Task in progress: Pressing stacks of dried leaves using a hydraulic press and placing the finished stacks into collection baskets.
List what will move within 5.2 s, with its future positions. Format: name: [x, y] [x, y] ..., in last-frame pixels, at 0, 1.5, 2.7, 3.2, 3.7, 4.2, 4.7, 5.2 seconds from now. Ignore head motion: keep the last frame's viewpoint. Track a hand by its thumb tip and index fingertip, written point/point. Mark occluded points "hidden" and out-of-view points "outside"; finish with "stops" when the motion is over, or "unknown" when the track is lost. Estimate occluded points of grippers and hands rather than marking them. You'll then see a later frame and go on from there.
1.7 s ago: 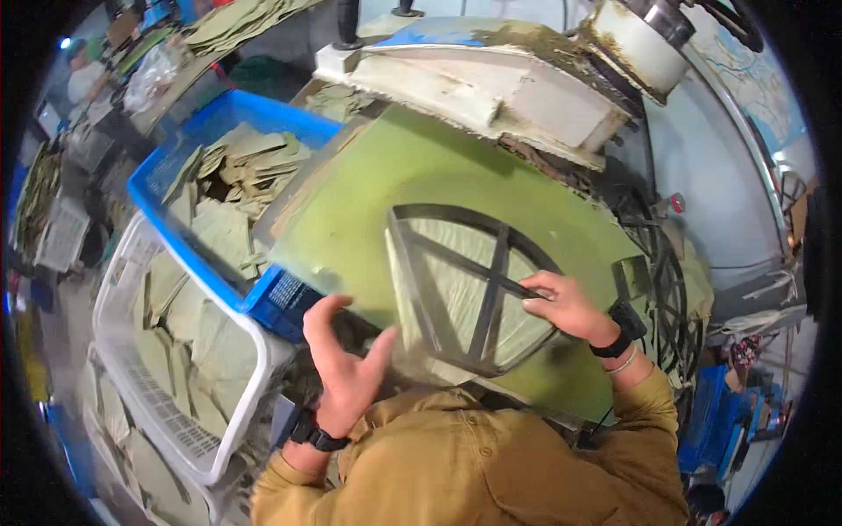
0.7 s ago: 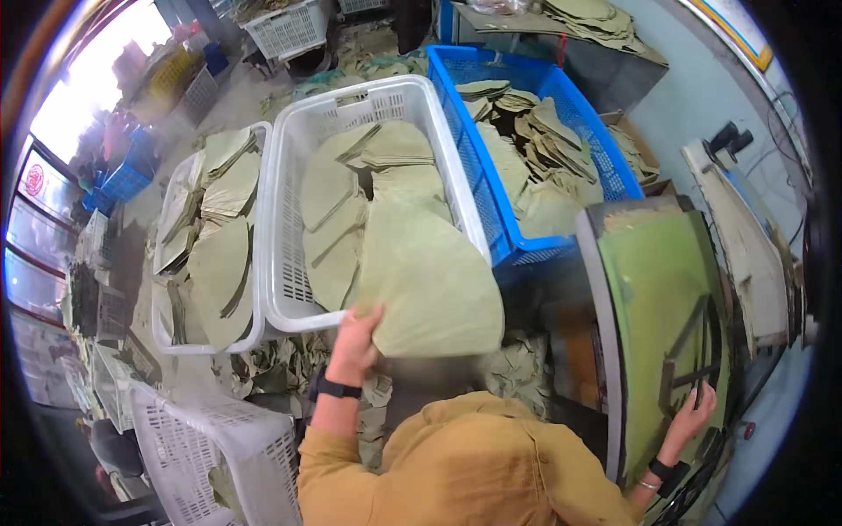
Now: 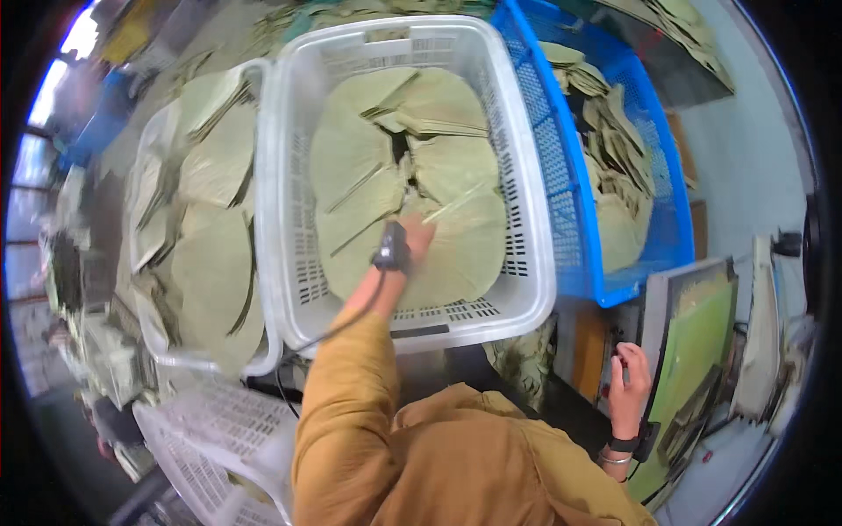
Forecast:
large untrimmed dried leaf stack: hidden [296, 437] [277, 436] [274, 438] [231, 455] outside hidden hidden
left hand: [426, 257]/[432, 234] [320, 467]/[328, 466] [302, 462]/[307, 457] [297, 467]/[305, 465] [254, 492]/[248, 486] outside outside unknown
right hand: [619, 360]/[622, 349] [267, 446]/[237, 435] [266, 450]/[247, 437] [261, 452]/[246, 439] [253, 460]/[236, 457] outside unknown

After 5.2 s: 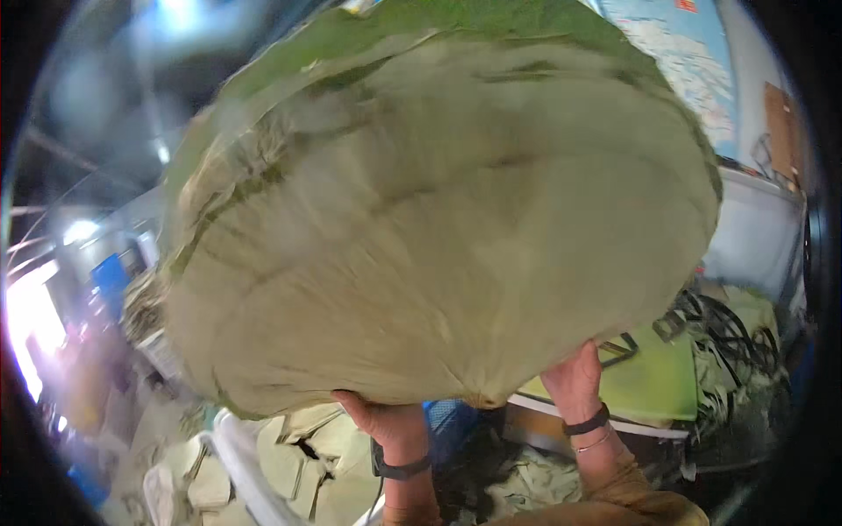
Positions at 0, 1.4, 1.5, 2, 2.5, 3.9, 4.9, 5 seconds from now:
fan-shaped metal cutting die with cross brace: [614, 350] [679, 353] [720, 370] [725, 455] hidden hidden [745, 425] [745, 425]
large untrimmed dried leaf stack: [441, 217] [542, 339] [541, 358] [532, 392] [560, 383] [564, 362] [577, 369] [577, 369]
large multi-section fan-shaped cutting die: [721, 331] [721, 331] [721, 331] [721, 331] [726, 349] [568, 342] [580, 358] [580, 358]
left hand: [322, 379]/[338, 331] [482, 367]/[476, 376] [473, 378]/[472, 397] [462, 397]/[446, 420] [515, 397]/[509, 399] [553, 382]/[549, 379] [498, 359]/[493, 336] [506, 353]/[489, 335]
right hand: [597, 326]/[569, 295] [689, 393]/[693, 392] [730, 402]/[733, 405] [744, 451]/[748, 453] [737, 376]/[745, 368] [605, 336]/[612, 334] [639, 385]/[648, 374] [637, 385]/[648, 377]

